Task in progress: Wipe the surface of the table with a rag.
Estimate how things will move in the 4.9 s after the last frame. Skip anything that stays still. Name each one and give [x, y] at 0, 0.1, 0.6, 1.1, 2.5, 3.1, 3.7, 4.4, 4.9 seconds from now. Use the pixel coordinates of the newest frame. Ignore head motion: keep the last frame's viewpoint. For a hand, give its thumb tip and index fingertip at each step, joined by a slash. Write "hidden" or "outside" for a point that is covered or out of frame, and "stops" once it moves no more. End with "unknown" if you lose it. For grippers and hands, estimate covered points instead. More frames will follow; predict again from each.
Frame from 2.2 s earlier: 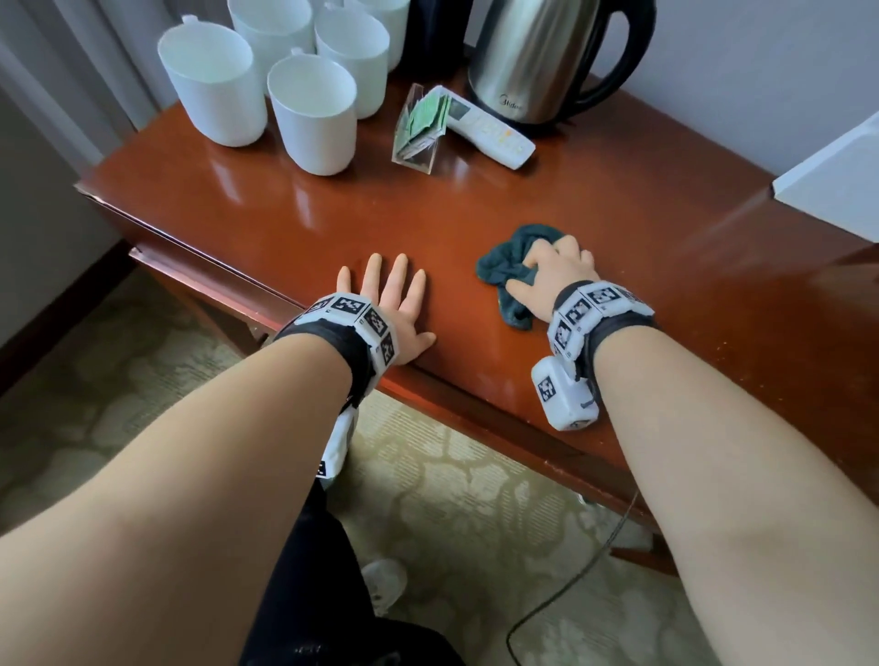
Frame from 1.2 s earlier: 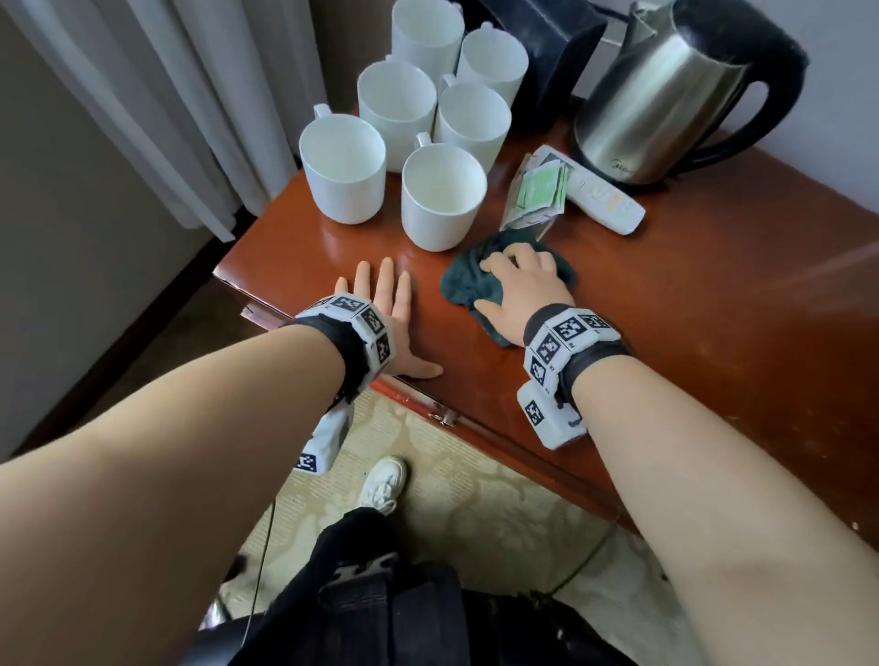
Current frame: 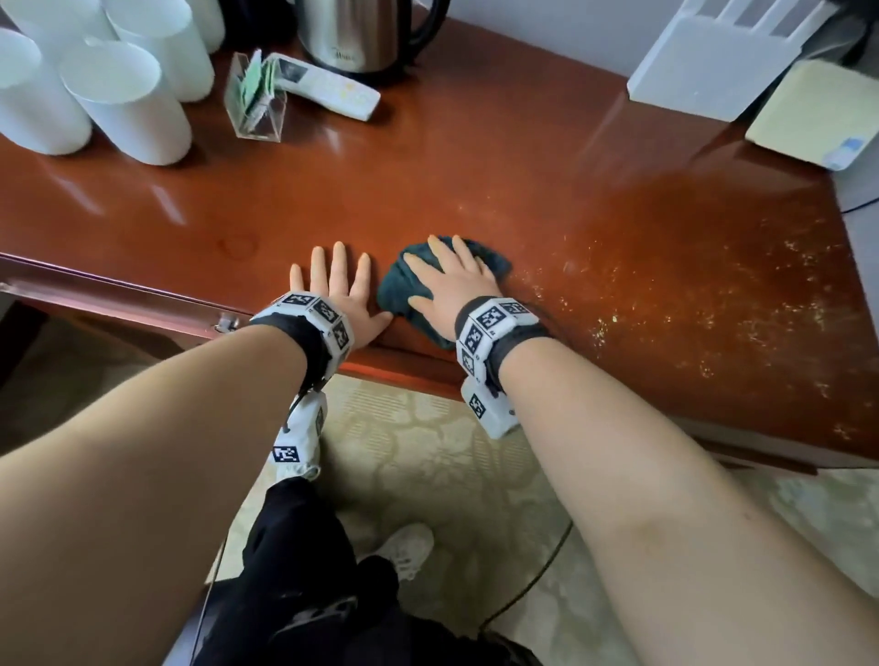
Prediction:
dark teal rag: [434, 279] [440, 283] [521, 359] [467, 318] [403, 179] [430, 169] [423, 160] [527, 282] [619, 371]
left hand: [392, 311]/[365, 254] [392, 311]/[364, 253] [395, 311]/[364, 255] [394, 312]/[363, 255] [392, 245]/[332, 167] [391, 245]/[332, 168] [391, 244]/[333, 166] [426, 268]/[415, 207] [498, 332]/[477, 265]
right hand: [412, 295]/[408, 255] [423, 294]/[420, 254] [526, 351]/[509, 320] [457, 341]/[440, 318] [421, 176]/[394, 151] [437, 163]/[422, 148] [429, 163]/[419, 134] [537, 292]/[524, 256] [628, 359]/[609, 322]

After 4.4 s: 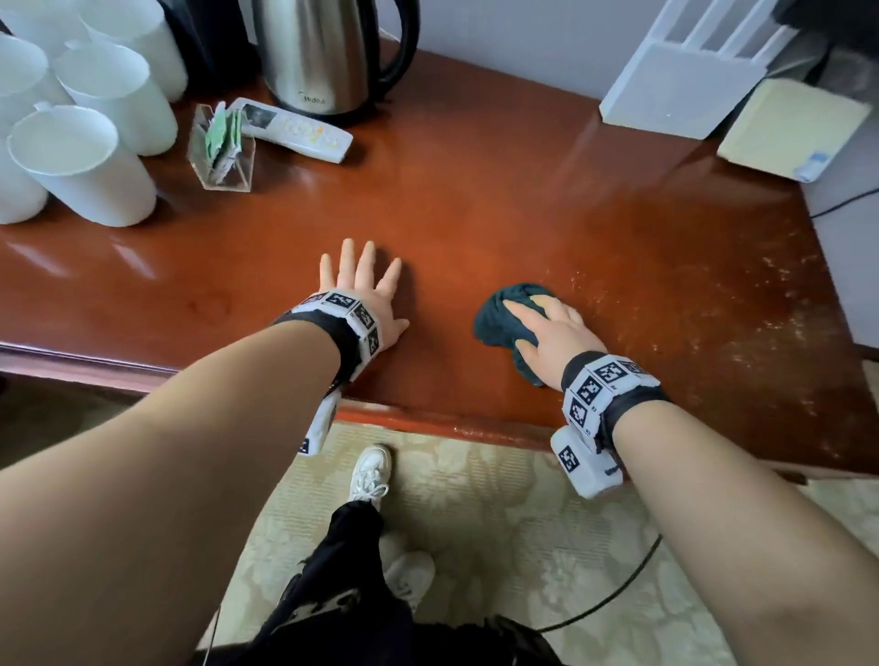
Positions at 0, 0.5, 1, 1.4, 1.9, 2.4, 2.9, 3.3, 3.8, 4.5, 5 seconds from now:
dark teal rag: [512, 323] [611, 418] [542, 331] [653, 397] [542, 359] [697, 422] [541, 424] [529, 407] [656, 369] [647, 330] [553, 280]
left hand: [408, 316]/[393, 253] [486, 376]/[460, 308] [485, 376]/[460, 307] [486, 377]/[461, 308] [484, 376]/[461, 308] [486, 377]/[463, 308] [486, 376]/[462, 308] [486, 376]/[461, 309] [486, 380]/[463, 310] [554, 349]/[520, 263] [528, 345]/[483, 249]
right hand: [522, 333]/[507, 296] [619, 406]/[597, 366] [512, 354]/[521, 307] [655, 410]/[647, 371] [526, 384]/[522, 347] [713, 411]/[708, 394] [556, 429]/[540, 402] [547, 409]/[538, 378] [691, 363]/[682, 328] [633, 347]/[614, 314] [526, 309]/[515, 263]

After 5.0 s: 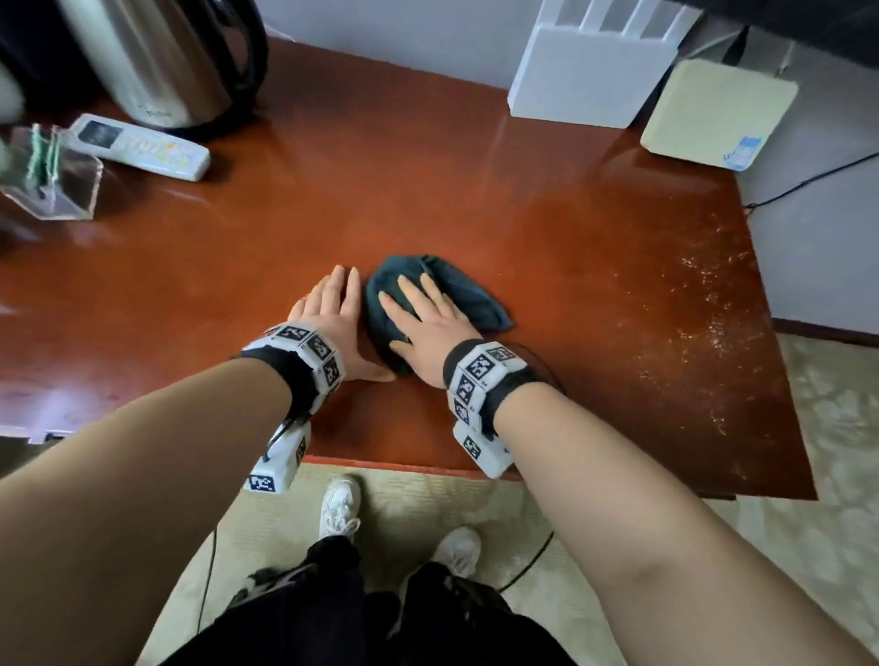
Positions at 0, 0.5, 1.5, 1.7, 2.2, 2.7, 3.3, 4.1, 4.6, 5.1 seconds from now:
dark teal rag: [426, 302] [557, 315] [496, 336] [482, 345] [475, 344] [535, 384] [619, 441] [684, 427] [805, 424] [646, 382]
left hand: [398, 375]/[352, 270] [406, 355]/[365, 257] [403, 357]/[364, 258] [402, 357]/[366, 258] [404, 358]/[368, 259] [416, 356]/[391, 277] [566, 409]/[528, 365] [623, 449]/[563, 376] stops
right hand: [395, 336]/[385, 285] [565, 313]/[556, 283] [509, 312]/[498, 298] [485, 311]/[503, 281] [454, 352]/[459, 304] [527, 392]/[525, 343] [629, 438]/[613, 394] [670, 459]/[663, 405] [818, 440]/[803, 399] [648, 414]/[627, 373]

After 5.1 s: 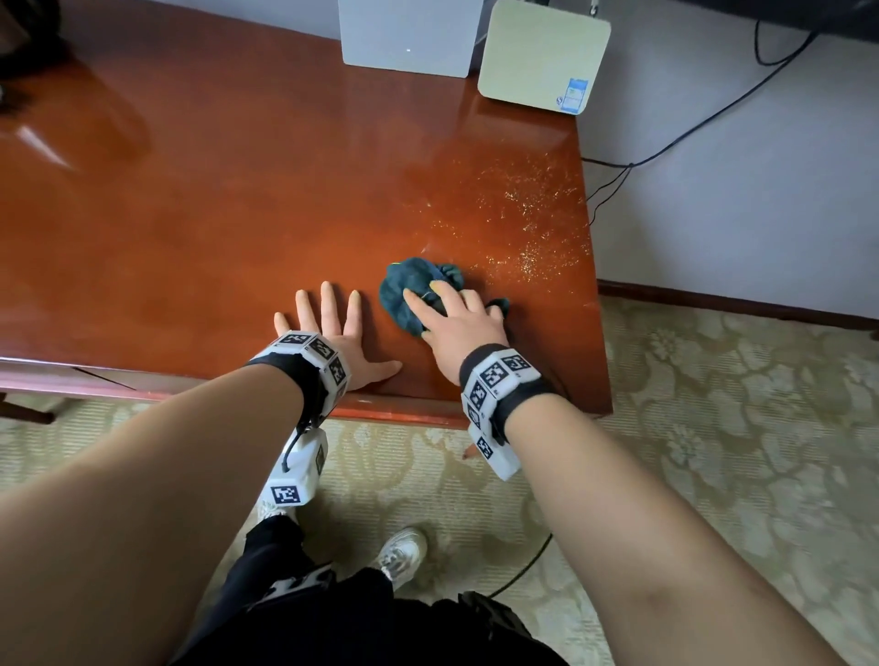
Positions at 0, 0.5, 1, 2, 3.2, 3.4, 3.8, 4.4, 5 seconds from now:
dark teal rag: [424, 294] [608, 318] [477, 276] [441, 235] [408, 207] [406, 206] [538, 171] [518, 223] [494, 220]
left hand: [401, 362]/[352, 292] [404, 362]/[354, 291] [404, 361]/[354, 289] [377, 291]/[340, 210] stops
right hand: [426, 325]/[407, 286] [620, 313]/[620, 287] [513, 298]/[520, 255] [410, 252]/[412, 219] [399, 231]/[378, 206] [384, 242]/[368, 216] [527, 191]/[521, 169] [554, 180]/[560, 168] [521, 257]/[480, 223]

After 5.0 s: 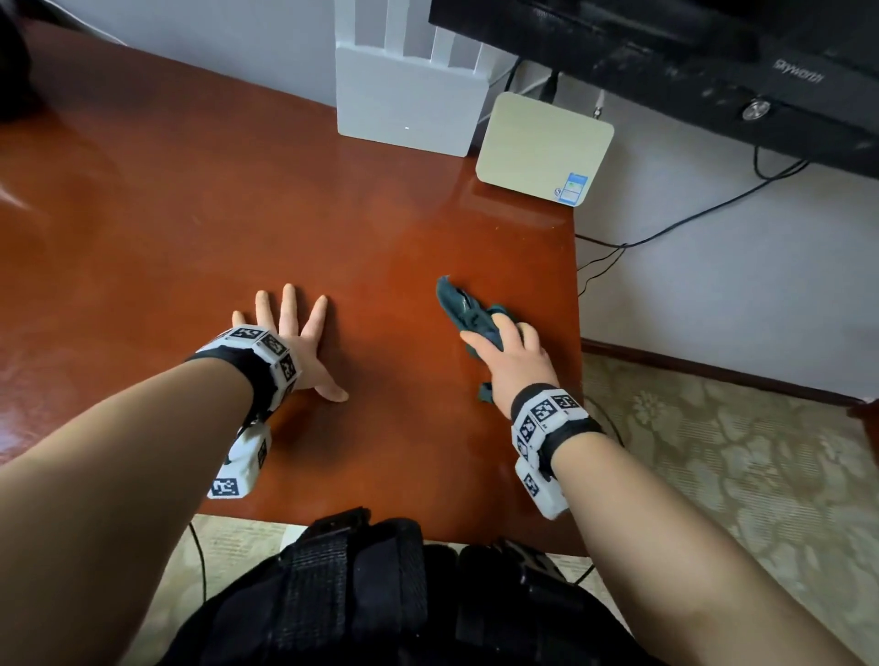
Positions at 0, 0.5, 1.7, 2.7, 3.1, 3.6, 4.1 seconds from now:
dark teal rag: [479, 327] [584, 319] [570, 266] [470, 215] [578, 238] [498, 238] [580, 284]
left hand: [352, 398]/[321, 299] [438, 331]/[419, 256] [411, 320]/[399, 231] [412, 320]/[398, 230] [412, 319]/[399, 229] [413, 320]/[399, 230] [403, 322]/[395, 236]
right hand: [505, 370]/[465, 327] [587, 319]/[607, 267] [598, 260]/[600, 231] [472, 220]/[460, 193] [580, 225]/[587, 204] [492, 235]/[497, 212] [587, 282]/[596, 252]

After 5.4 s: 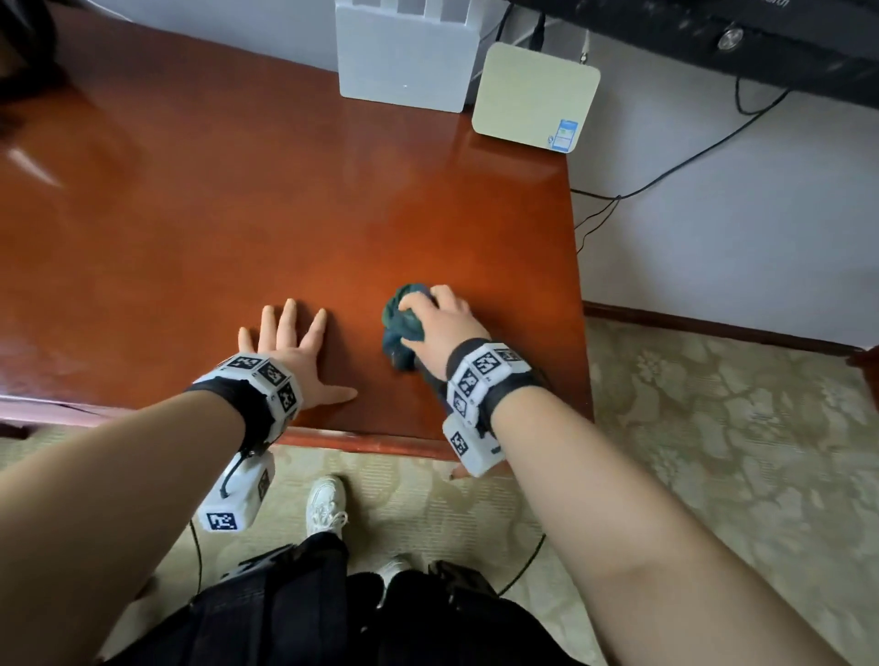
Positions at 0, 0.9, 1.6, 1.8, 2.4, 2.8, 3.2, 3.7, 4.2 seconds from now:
dark teal rag: [408, 324] [489, 340] [135, 415] [135, 330] [412, 275] [417, 195] [316, 207] [271, 230] outside
left hand: [360, 392]/[322, 308] [252, 424]/[208, 350] [84, 376]/[78, 310] [63, 373]/[72, 308] [172, 288]/[153, 215] [211, 281]/[188, 208] [212, 281]/[189, 208] [111, 318]/[119, 252] outside
right hand: [415, 331]/[407, 302] [494, 330]/[505, 303] [148, 414]/[118, 385] [132, 335]/[119, 294] [401, 266]/[434, 242] [407, 197]/[429, 171] [322, 209]/[308, 181] [278, 239]/[270, 210] outside

